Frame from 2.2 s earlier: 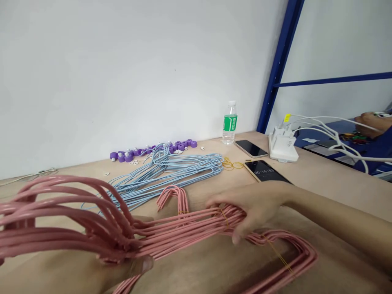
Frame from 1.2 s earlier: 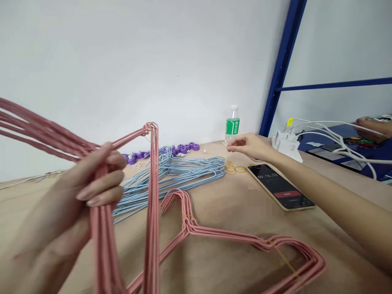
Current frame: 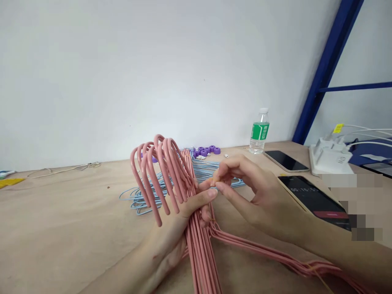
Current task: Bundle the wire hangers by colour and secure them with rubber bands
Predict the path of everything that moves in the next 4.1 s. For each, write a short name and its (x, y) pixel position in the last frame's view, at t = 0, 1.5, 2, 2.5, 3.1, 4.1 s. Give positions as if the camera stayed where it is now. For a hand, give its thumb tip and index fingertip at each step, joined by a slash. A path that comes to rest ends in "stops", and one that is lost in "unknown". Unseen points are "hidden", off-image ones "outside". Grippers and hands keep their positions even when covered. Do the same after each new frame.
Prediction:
bundle of pink hangers: (193, 208) (194, 216) (195, 216) (194, 217) (181, 214) (126, 173)
yellow rubber band: (214, 186) (212, 189) (214, 192) (216, 187) (206, 205) (206, 212)
left hand: (218, 188)/(208, 199) (221, 188)/(208, 203) (218, 190)/(215, 198) (218, 187)/(208, 203) (194, 175)/(184, 185) (101, 140)/(107, 166)
right hand: (220, 181)/(220, 183) (207, 179)/(210, 185) (211, 195)/(212, 192) (209, 180)/(217, 189) (213, 226)/(214, 236) (210, 194)/(188, 200)

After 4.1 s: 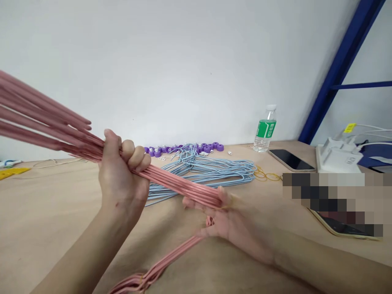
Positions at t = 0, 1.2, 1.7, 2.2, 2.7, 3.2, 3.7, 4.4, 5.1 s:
bundle of pink hangers: (132, 163) (177, 174) (192, 194) (204, 211) (209, 219) (209, 218) (210, 218) (223, 223) (230, 223)
yellow rubber band: (211, 206) (206, 221) (183, 230) (156, 242) (156, 250) (154, 250) (154, 250) hidden hidden
left hand: (107, 130)/(113, 156) (166, 144)/(171, 163) unknown
right hand: (216, 188)/(192, 194) (207, 196)/(205, 207) unknown

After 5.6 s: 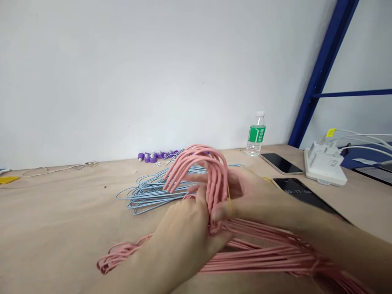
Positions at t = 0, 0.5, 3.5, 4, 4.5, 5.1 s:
bundle of pink hangers: (224, 229) (212, 221) (203, 241) stops
bundle of blue hangers: (178, 184) (178, 184) (178, 184) (183, 165) stops
yellow rubber band: (229, 196) (214, 180) (201, 223) stops
left hand: (223, 223)/(220, 207) (205, 167)/(222, 184) (156, 190)/(165, 191) (172, 174)/(170, 172) (170, 171)/(169, 174) (170, 170)/(169, 171)
right hand: (209, 211)/(190, 181) (198, 175)/(204, 161) unknown

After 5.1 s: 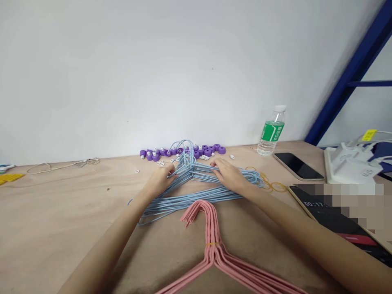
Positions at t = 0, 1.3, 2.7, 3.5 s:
right hand: (213, 170)/(210, 170) (207, 178)/(207, 174) (213, 172)/(208, 170) (206, 176)/(206, 175)

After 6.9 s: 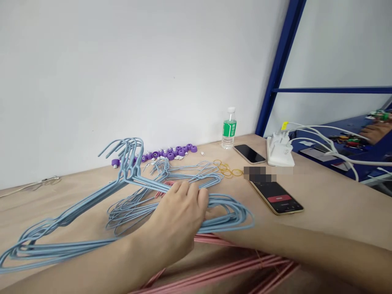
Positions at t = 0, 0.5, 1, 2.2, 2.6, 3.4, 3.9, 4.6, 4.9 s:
bundle of blue hangers: (129, 204) (139, 210) (150, 213) (150, 218) (152, 220) (152, 220) (159, 204) (157, 201) (156, 205)
yellow rubber band: hidden (229, 166) (227, 167) (241, 186) hidden hidden hidden hidden hidden
left hand: (182, 220)/(199, 208) (191, 222)/(200, 208) (199, 225)/(204, 211) (201, 226)/(205, 211) (203, 227)/(207, 210) (207, 206)/(203, 212) (172, 172)/(173, 160) (214, 212)/(215, 187) (214, 206)/(214, 195)

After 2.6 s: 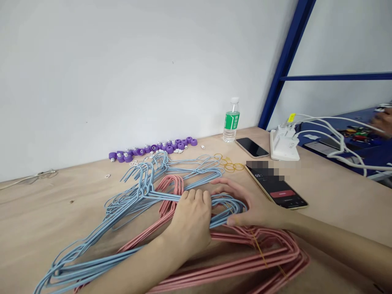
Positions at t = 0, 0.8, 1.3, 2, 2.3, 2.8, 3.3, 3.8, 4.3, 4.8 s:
bundle of blue hangers: (148, 216) (148, 218) (156, 200) (154, 196) (153, 202) (152, 199) (150, 202) (148, 198) (127, 170) (141, 208)
yellow rubber band: hidden hidden hidden hidden hidden hidden hidden (207, 190) (184, 114) (154, 150)
left hand: (203, 223)/(206, 206) (207, 203)/(203, 210) (170, 166)/(170, 153) (214, 208)/(216, 182) (215, 202)/(215, 190) (214, 199)/(214, 187) (213, 201)/(204, 171) (136, 207)/(126, 208) (127, 175)/(97, 183) (152, 178)/(145, 194)
right hand: (224, 227)/(208, 187) (213, 202)/(204, 195) (211, 195)/(205, 199) (212, 190)/(206, 185) (220, 195)/(216, 200) (230, 199)/(231, 209) (211, 189)/(201, 185) (211, 182)/(212, 184) (211, 141)/(200, 143) outside/(160, 253)

